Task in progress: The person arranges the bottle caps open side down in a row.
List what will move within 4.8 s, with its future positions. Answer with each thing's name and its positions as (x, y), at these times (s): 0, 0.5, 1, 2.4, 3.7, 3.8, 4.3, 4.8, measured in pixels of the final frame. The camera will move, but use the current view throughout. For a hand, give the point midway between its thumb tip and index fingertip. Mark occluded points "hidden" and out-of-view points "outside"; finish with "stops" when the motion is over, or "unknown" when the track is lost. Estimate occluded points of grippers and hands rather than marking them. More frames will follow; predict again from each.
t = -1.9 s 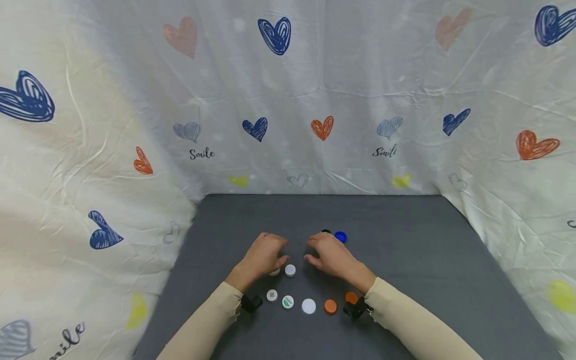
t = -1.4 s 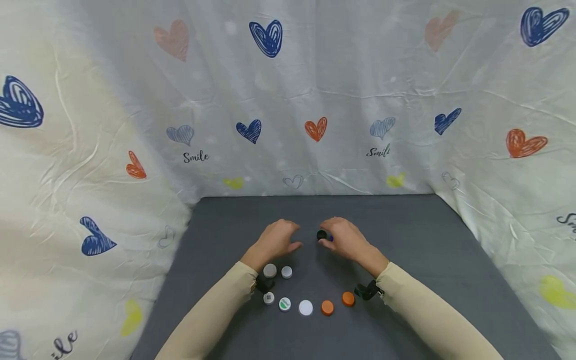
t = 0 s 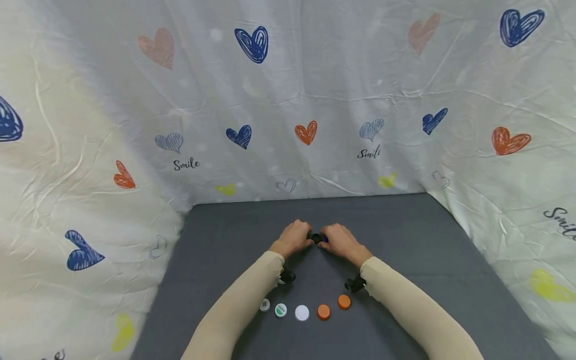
black bottle cap: (316, 238) (316, 237) (312, 235) (299, 251) (300, 257) stops
left hand: (311, 239) (310, 241) (309, 235) (296, 251) (296, 258) stops
right hand: (318, 243) (316, 239) (312, 236) (299, 252) (301, 257) stops

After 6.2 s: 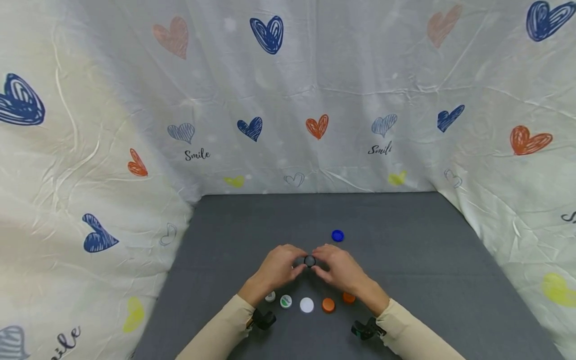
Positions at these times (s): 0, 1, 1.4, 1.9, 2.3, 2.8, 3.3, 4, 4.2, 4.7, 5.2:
black bottle cap: (310, 261) (306, 272) stops
left hand: (306, 262) (301, 274) (300, 271) (307, 246) (323, 234) (329, 232) (331, 239) (331, 238) (331, 238) (332, 232) (325, 231)
right hand: (309, 264) (307, 274) (308, 271) (324, 247) (336, 236) (340, 233) (343, 241) (340, 240) (340, 240) (337, 234) (332, 232)

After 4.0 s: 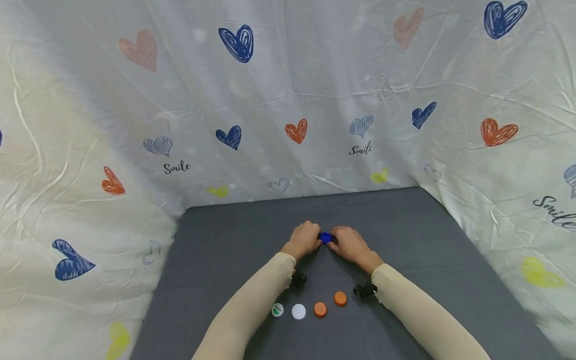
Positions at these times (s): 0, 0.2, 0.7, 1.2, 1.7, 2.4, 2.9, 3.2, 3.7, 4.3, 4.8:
blue bottle cap: (326, 238) (326, 238) (323, 234) (316, 233) (307, 239) (298, 254) (297, 255) (296, 257) (296, 255) (295, 255) (306, 253)
left hand: (318, 241) (318, 241) (318, 235) (311, 234) (302, 241) (291, 256) (288, 256) (290, 259) (290, 258) (290, 259) (296, 256)
right hand: (327, 242) (327, 242) (323, 236) (317, 235) (308, 241) (298, 256) (298, 257) (297, 258) (301, 256) (297, 257) (308, 255)

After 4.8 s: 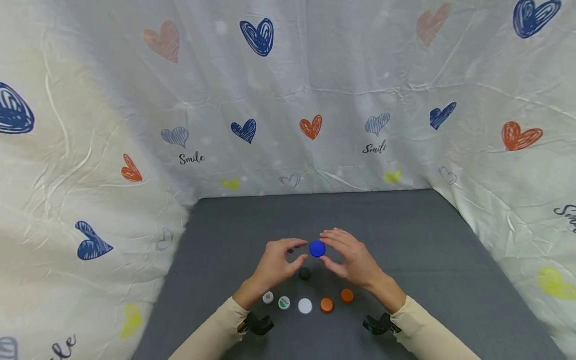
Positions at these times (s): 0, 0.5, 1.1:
blue bottle cap: (317, 249) (327, 250) (329, 265)
left hand: (306, 251) (321, 251) (321, 267)
right hand: (319, 251) (328, 252) (329, 266)

